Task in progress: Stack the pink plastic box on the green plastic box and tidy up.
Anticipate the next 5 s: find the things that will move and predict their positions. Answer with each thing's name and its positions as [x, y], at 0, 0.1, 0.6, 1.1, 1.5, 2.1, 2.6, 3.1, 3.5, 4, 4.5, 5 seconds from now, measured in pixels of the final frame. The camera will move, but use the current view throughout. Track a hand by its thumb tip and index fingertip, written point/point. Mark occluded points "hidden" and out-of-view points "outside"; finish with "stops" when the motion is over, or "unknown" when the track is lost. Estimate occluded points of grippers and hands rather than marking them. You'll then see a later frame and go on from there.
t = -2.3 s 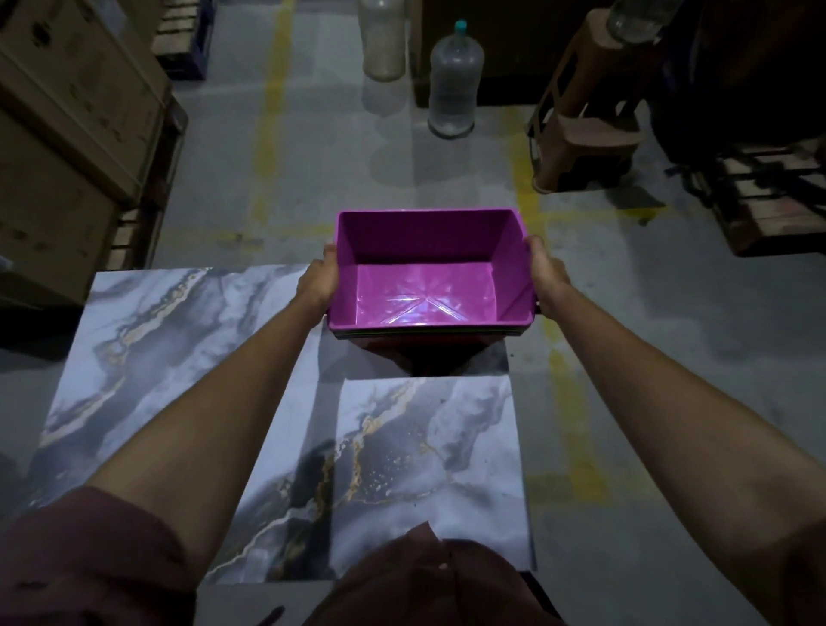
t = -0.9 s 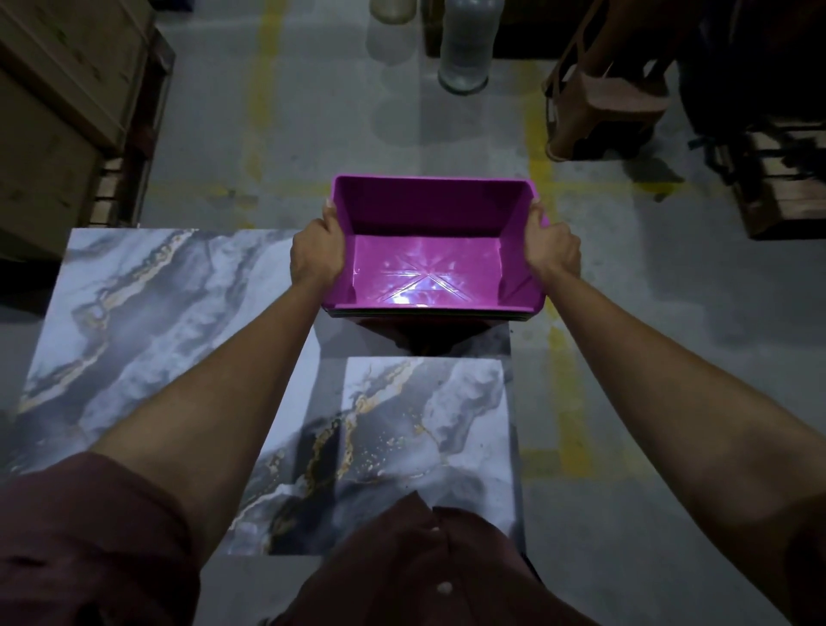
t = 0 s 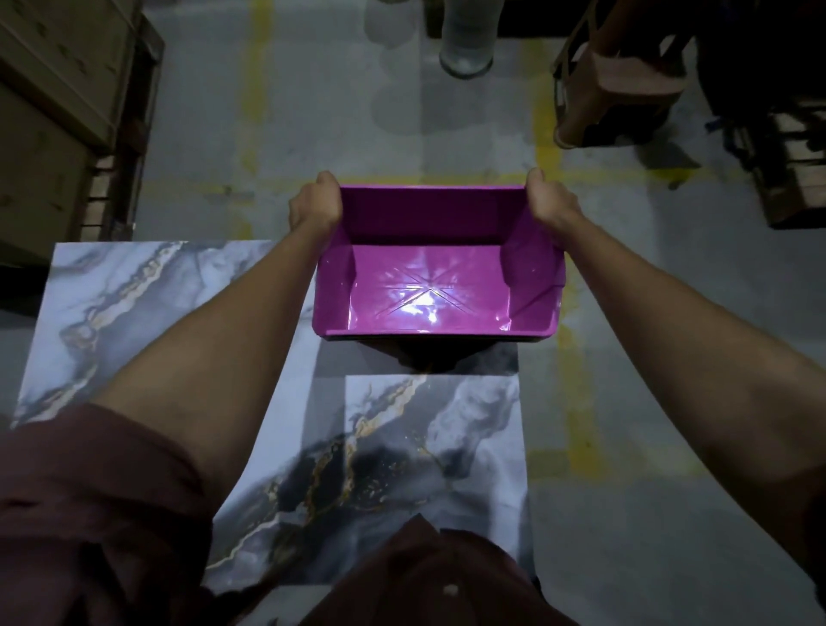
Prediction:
left hand: [318, 183]/[322, 199] [316, 185]/[320, 200] [321, 183]/[325, 206] [313, 193]/[322, 231] [311, 242]/[339, 290] [316, 237]/[347, 276] [323, 228]/[341, 272] [326, 229]/[352, 274] [322, 225]/[348, 272] [353, 235]/[319, 216] [414, 208]/[400, 182] [398, 203]/[399, 191]
right hand: [539, 178]/[541, 201] [548, 191]/[547, 198] [545, 188]/[540, 203] [556, 197]/[556, 234] [560, 257]/[537, 297] [567, 239]/[540, 289] [569, 226]/[551, 275] [564, 223]/[536, 268] [569, 219]/[547, 274] [531, 234]/[573, 213] [471, 217]/[490, 184] [483, 212]/[497, 191]

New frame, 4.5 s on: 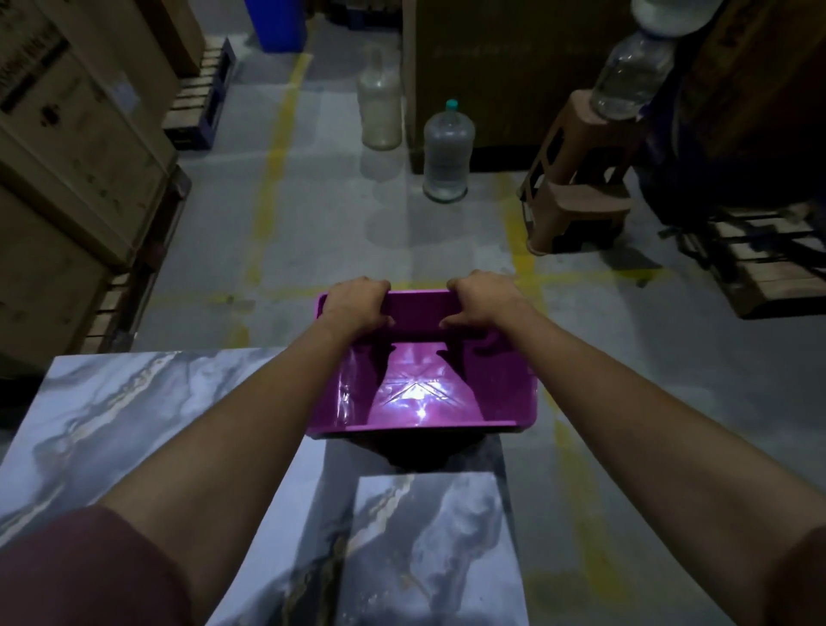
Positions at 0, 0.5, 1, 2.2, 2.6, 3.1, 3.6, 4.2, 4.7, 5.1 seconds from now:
pink plastic box: [425, 363] [421, 367] [424, 365] [441, 371] [425, 360] [426, 367] [420, 367] [415, 356] [424, 355] [431, 358]
left hand: [391, 317]/[378, 295] [376, 313]/[378, 303] [476, 284]/[443, 301] [442, 363]/[435, 338] [308, 366]/[309, 379] [304, 403]/[325, 418] [314, 418]/[331, 414] [312, 361]/[322, 380] [311, 310]/[323, 341] [329, 287]/[333, 307]
right hand: [443, 324]/[459, 294] [455, 319]/[466, 300] [545, 336]/[516, 378] [545, 372]/[527, 402] [531, 355]/[523, 386] [527, 394]/[517, 427] [496, 414]/[487, 423] [523, 323]/[512, 346] [513, 309]/[506, 329] [516, 282]/[518, 309]

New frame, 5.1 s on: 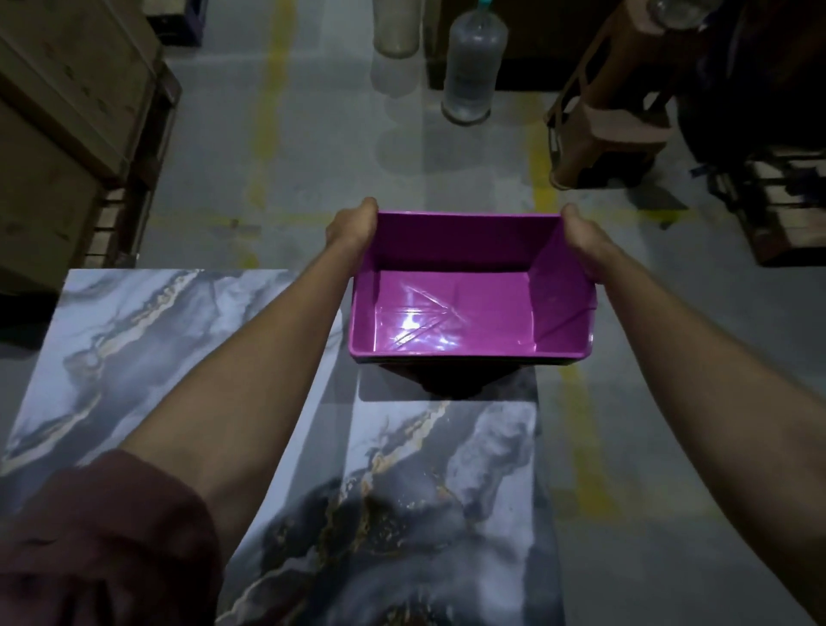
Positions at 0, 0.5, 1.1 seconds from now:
left hand: [373, 200]/[374, 224] [373, 192]/[369, 232] [352, 244]/[365, 288]
right hand: [567, 207]/[559, 238] [581, 193]/[572, 237] [602, 258]/[584, 303]

